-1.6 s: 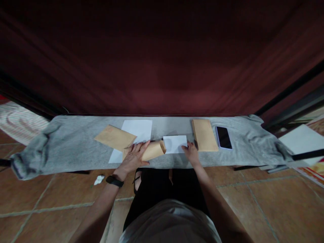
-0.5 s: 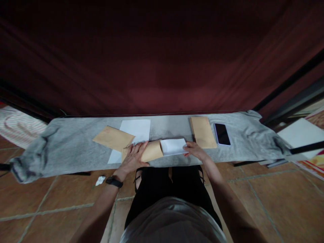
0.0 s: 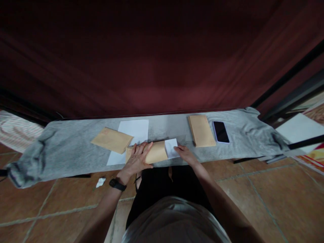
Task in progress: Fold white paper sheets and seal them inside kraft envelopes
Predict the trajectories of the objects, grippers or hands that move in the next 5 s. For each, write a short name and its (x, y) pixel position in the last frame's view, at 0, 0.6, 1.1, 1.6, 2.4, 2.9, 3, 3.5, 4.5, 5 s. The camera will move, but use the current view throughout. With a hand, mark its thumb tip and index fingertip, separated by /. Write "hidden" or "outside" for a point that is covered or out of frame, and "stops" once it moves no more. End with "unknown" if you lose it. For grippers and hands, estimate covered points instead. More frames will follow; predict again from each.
kraft envelope: (148, 153) (155, 153) (157, 152) (159, 150) (172, 135) (165, 133) stops
left hand: (151, 165)/(151, 143) (159, 164)/(160, 143) (161, 163)/(162, 142) (161, 160)/(163, 141) (171, 147)/(169, 146) (162, 146)/(160, 141) (160, 147)/(159, 140) (169, 130)/(169, 123) (173, 136)/(174, 128) (173, 144)/(175, 136)
right hand: (174, 148)/(173, 152) (171, 152)/(170, 156) (174, 150)/(174, 151) (176, 150)/(176, 147) (177, 149)/(178, 148) (179, 148)/(175, 143) (177, 149)/(173, 144) stops

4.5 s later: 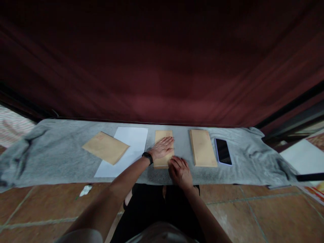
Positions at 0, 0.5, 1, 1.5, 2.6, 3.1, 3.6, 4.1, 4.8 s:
left hand: (172, 150)/(174, 142) (171, 159)/(175, 151) (168, 176)/(171, 162) (166, 183)/(169, 167) (165, 181)/(168, 167) (166, 182)/(167, 168) (169, 169)/(171, 160) (172, 150)/(173, 143) (168, 158)/(171, 149)
right hand: (172, 168)/(169, 161) (174, 168)/(169, 161) (174, 168)/(170, 162) (163, 156)/(158, 151) (166, 162)/(164, 153) (170, 177)/(168, 164) stops

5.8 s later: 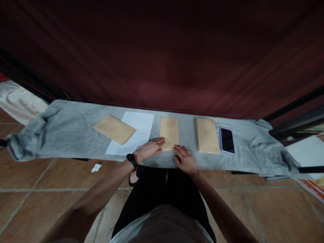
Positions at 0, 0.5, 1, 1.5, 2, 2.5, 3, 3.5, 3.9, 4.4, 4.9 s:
left hand: (160, 149)/(166, 143) (161, 150)/(166, 144) (173, 140)/(177, 136) (177, 132)/(179, 125) (177, 142)/(179, 135) (173, 155)/(176, 145) (165, 156)/(169, 150) stops
right hand: (175, 158)/(172, 149) (175, 158)/(172, 150) (175, 158)/(171, 151) (175, 158)/(171, 150) (175, 158)/(172, 151) (175, 157)/(172, 150) (181, 153)/(175, 150) (166, 145)/(162, 140) (168, 133)/(166, 126) (162, 139)/(158, 133) (167, 134)/(166, 126)

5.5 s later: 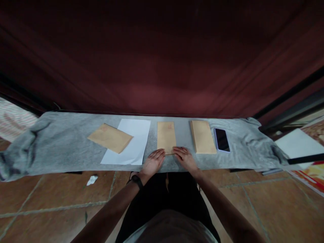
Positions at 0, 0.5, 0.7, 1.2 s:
right hand: (176, 155)/(172, 152) (176, 152)/(173, 152) (175, 153)/(171, 150) (169, 163)/(168, 153)

